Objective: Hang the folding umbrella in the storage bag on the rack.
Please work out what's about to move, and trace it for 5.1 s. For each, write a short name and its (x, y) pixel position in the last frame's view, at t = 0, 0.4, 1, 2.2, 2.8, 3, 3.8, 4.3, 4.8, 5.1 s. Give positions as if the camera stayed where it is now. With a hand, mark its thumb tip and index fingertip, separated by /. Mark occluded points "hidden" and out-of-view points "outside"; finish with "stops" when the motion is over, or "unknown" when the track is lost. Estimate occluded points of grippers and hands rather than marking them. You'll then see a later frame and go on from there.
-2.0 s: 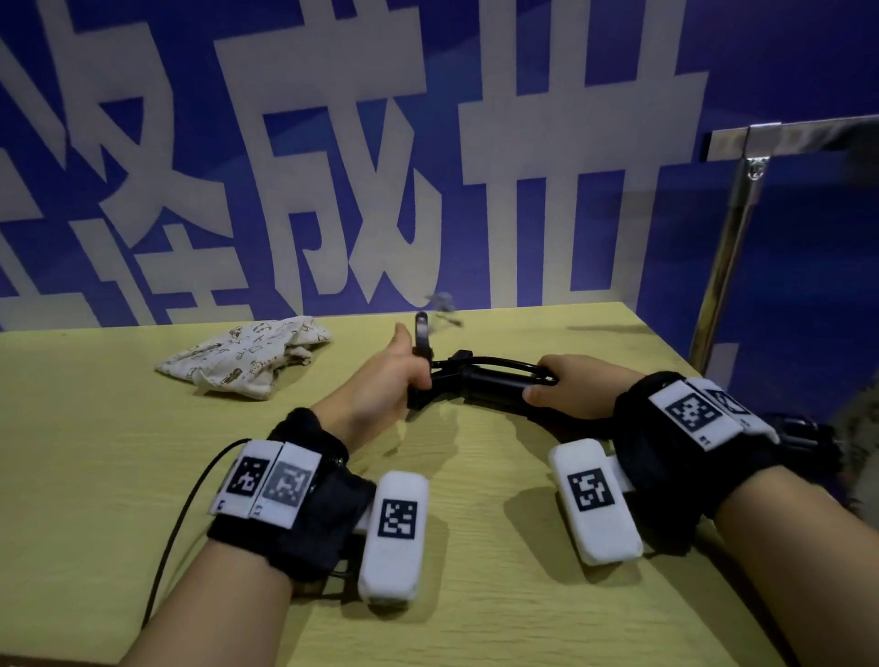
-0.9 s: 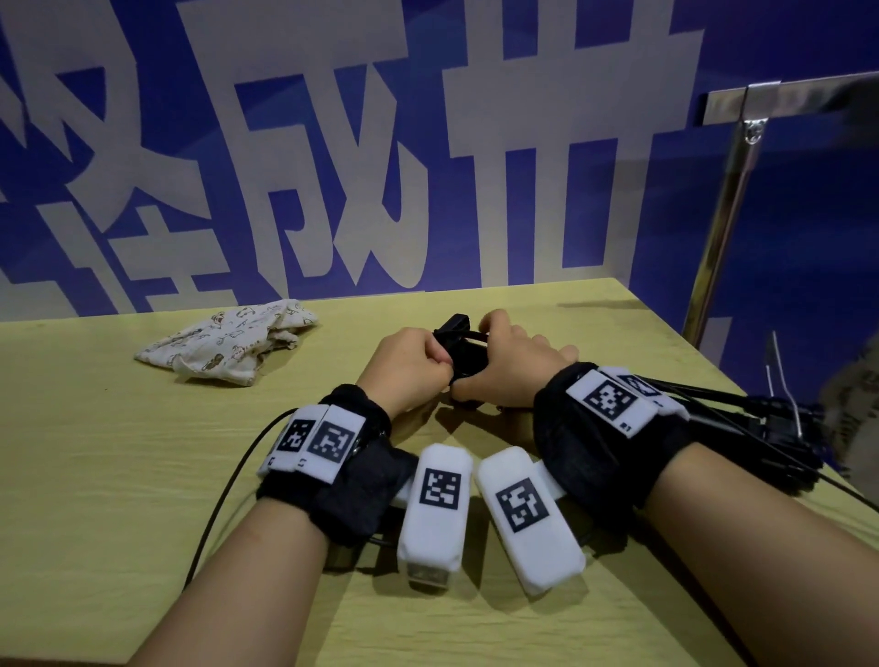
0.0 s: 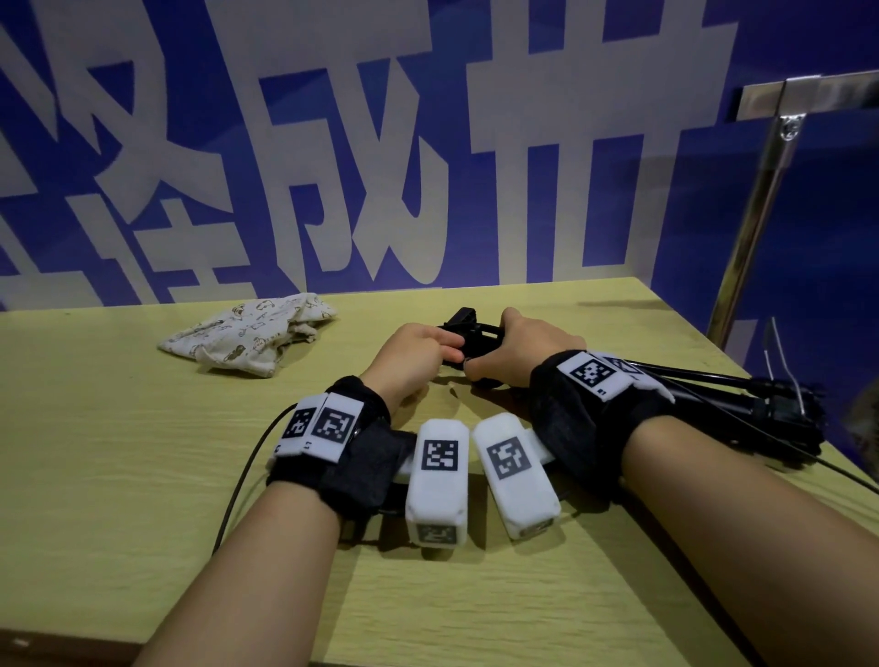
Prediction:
black folded umbrella frame: (478, 341) (472, 342) (481, 337) (553, 263) (534, 221) (463, 296) (471, 346) (501, 310) (528, 296) (518, 295)
cream patterned drawstring bag: (250, 333) (241, 333) (334, 328) (439, 324) (440, 340) (430, 350) (438, 328) (449, 332) (474, 304) (481, 308)
left hand: (438, 354)/(466, 341) (307, 346)/(306, 338) (340, 282)/(326, 265) (386, 321)/(382, 295) (404, 327)/(419, 322) (388, 297)/(386, 301) (415, 295)/(413, 296) (442, 299)/(444, 289) (501, 280)/(510, 290) (527, 222)/(523, 234)
right hand: (461, 366)/(497, 340) (463, 363)/(499, 340) (478, 357)/(516, 337) (542, 294)/(563, 284) (513, 261)/(529, 235) (473, 333)/(477, 311) (485, 360)/(482, 347) (502, 337)/(506, 320) (495, 323)/(508, 310) (491, 325)/(498, 311)

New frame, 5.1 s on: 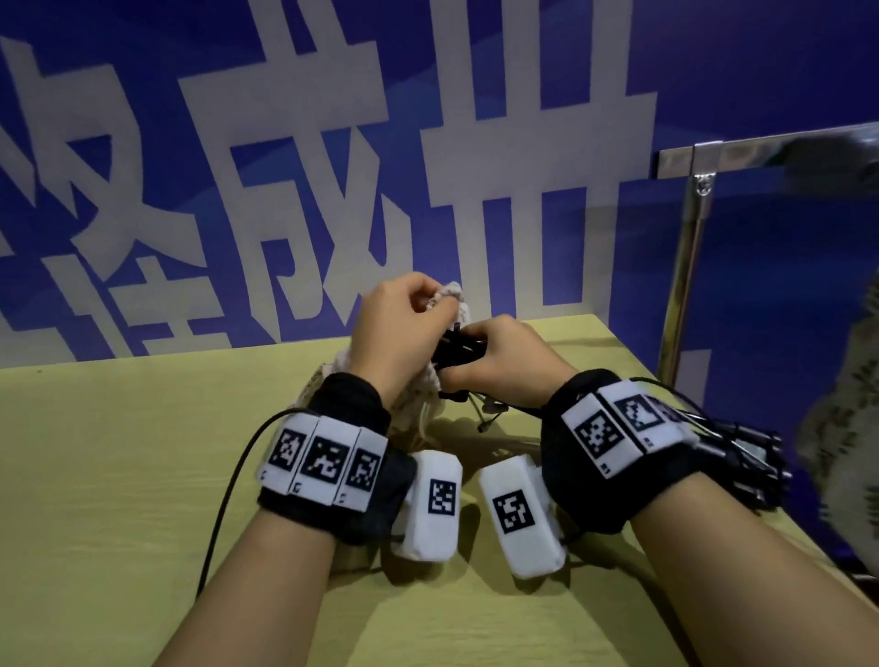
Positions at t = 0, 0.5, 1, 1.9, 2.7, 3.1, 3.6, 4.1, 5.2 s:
black folded umbrella frame: (461, 349) (563, 382) (558, 369) (704, 435) (428, 303) (414, 313) (455, 339) (467, 344) (506, 322)
cream patterned drawstring bag: (409, 374) (490, 323) (459, 321) (416, 346) (293, 349) (272, 360) (319, 361) (332, 361) (404, 316)
left hand: (462, 284)/(460, 295) (473, 358)/(497, 358) (509, 347)/(492, 365) (468, 329)/(492, 340) (322, 334)/(341, 336) (306, 332)/(319, 348) (353, 329)/(369, 348) (365, 328)/(401, 340) (352, 340)/(380, 338)
right hand: (436, 379)/(445, 364) (493, 322)/(506, 312) (503, 325)/(503, 305) (443, 380)/(470, 308) (530, 329)/(529, 328) (598, 343)/(587, 339) (596, 297)/(580, 291) (582, 304)/(578, 310) (641, 312)/(640, 339)

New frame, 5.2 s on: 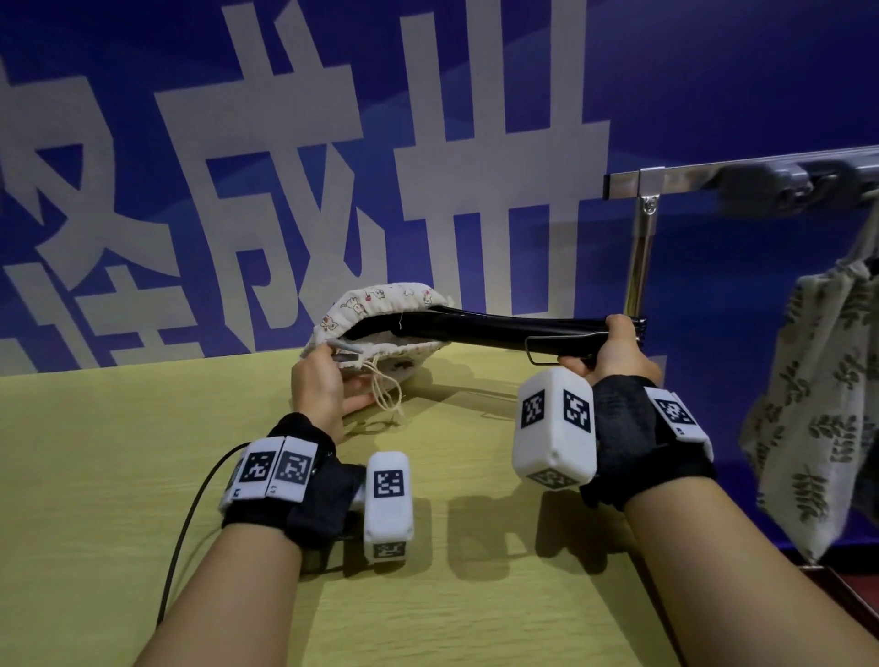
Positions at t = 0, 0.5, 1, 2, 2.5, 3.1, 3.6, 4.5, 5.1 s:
black folded umbrella frame: (474, 329) (484, 330) (478, 331) (469, 349) (437, 364) (449, 375) (449, 365) (429, 329) (539, 103)
cream patterned drawstring bag: (378, 323) (398, 339) (384, 357) (320, 389) (304, 390) (293, 393) (301, 390) (283, 380) (561, 298)
left hand: (327, 346)/(354, 344) (363, 339)/(388, 355) (442, 376)/(438, 388) (450, 379)/(441, 377) (434, 394)/(407, 369) (392, 384)/(410, 379) (395, 380)/(400, 372) (436, 350)/(427, 304) (601, 158)/(588, 118)
right hand: (595, 319)/(596, 344) (602, 301)/(618, 330) (530, 292)/(555, 304) (481, 314)/(488, 343) (450, 361)/(460, 347) (471, 346)/(481, 352) (483, 335)/(486, 338) (459, 313)/(458, 318) (620, 276)/(654, 262)

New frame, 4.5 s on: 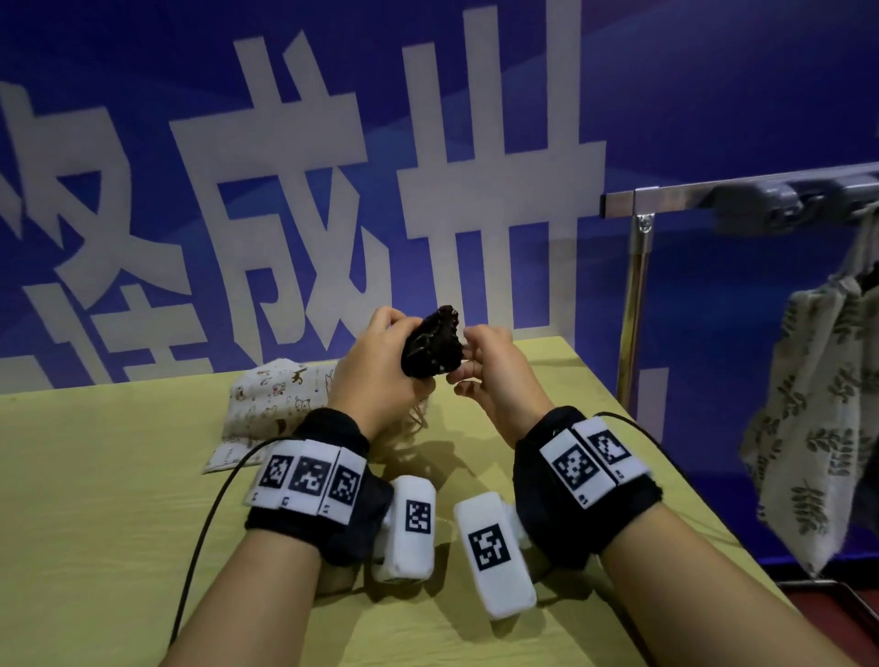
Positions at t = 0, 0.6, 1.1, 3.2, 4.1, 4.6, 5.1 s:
black folded umbrella frame: (431, 348) (528, 146) outside outside outside outside outside
cream patterned drawstring bag: (291, 399) (554, 322) (878, 388) (868, 591) (848, 561) outside (868, 612)
left hand: (438, 368)/(429, 324) (587, 195)/(575, 157) outside (748, 454)/(751, 453) (714, 430)/(726, 415) (760, 409)/(770, 393) (764, 397)/(768, 381)
right hand: (460, 333)/(459, 337) (611, 300)/(644, 285) outside outside outside outside outside

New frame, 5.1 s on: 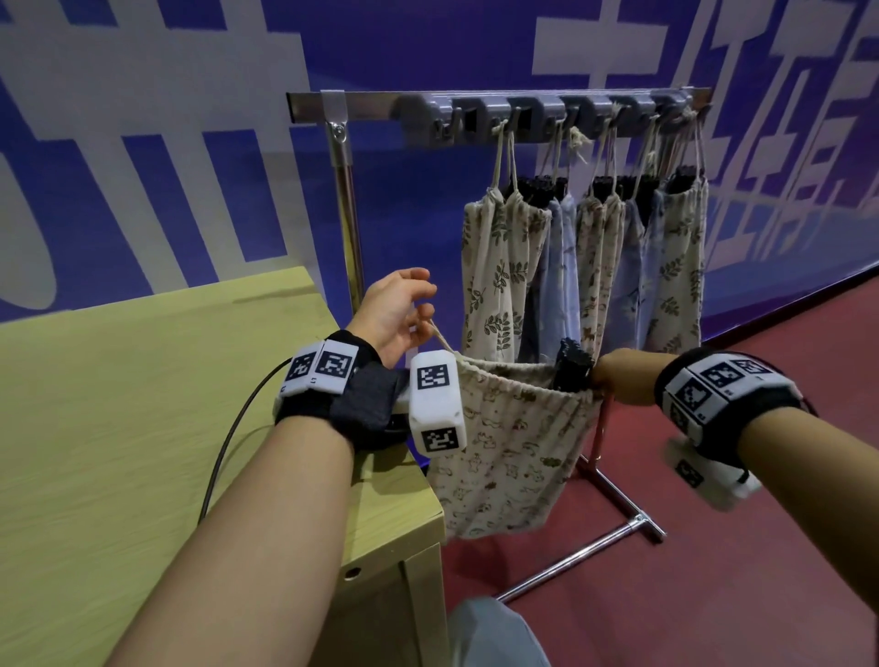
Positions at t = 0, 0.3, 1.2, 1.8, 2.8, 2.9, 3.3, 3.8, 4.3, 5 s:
black folded umbrella frame: (573, 369) (550, 381) (482, 381) (493, 379) (487, 379) (498, 372) (486, 364) (488, 340) (493, 324) (481, 338)
cream patterned drawstring bag: (505, 443) (503, 458) (517, 485) (497, 467) (520, 469) (516, 465) (508, 447) (502, 441) (509, 437) (493, 433)
left hand: (433, 294)/(431, 279) (431, 298)/(432, 284) (442, 316)/(449, 309) (446, 311)/(453, 303) (430, 369)/(424, 368) (433, 367)/(420, 370) (426, 343)/(437, 338) (430, 307)/(443, 274) (434, 261)/(435, 254) (446, 317)/(467, 290)
right hand: (606, 383)/(592, 389) (574, 400)/(570, 402) (539, 366)/(542, 379) (555, 349)/(535, 359) (541, 313)/(558, 334) (557, 307)/(554, 336) (549, 316)/(524, 295) (531, 294)/(526, 309) (524, 277)/(524, 287) (525, 331)/(513, 285)

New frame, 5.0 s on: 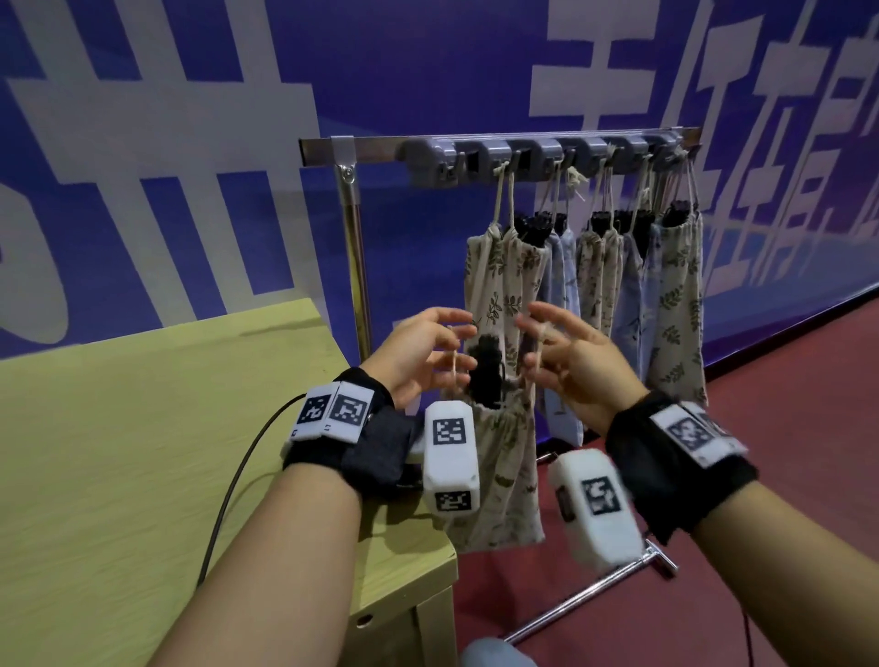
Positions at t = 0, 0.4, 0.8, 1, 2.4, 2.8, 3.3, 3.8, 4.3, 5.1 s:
black folded umbrella frame: (488, 371) (498, 398) (498, 378) (496, 379) (489, 393) (453, 396) (454, 397) (456, 398) (457, 399) (509, 322)
cream patterned drawstring bag: (501, 468) (506, 503) (512, 489) (509, 489) (498, 518) (504, 504) (519, 517) (578, 549) (455, 455) (496, 446)
left hand: (453, 350)/(473, 324) (464, 343)/(479, 310) (456, 358)/(482, 317) (455, 354)/(473, 322) (462, 334)/(468, 337) (456, 337)/(457, 336) (460, 371)/(467, 363) (457, 387)/(473, 367) (462, 343)/(465, 314) (474, 238)/(478, 200)
right hand: (530, 364)/(518, 319) (513, 347)/(508, 349) (533, 328)/(522, 338) (534, 328)/(526, 340) (537, 358)/(520, 350) (492, 344)/(490, 327) (486, 331)/(489, 321) (489, 325)/(482, 307) (525, 347)/(492, 325) (489, 274)/(469, 280)

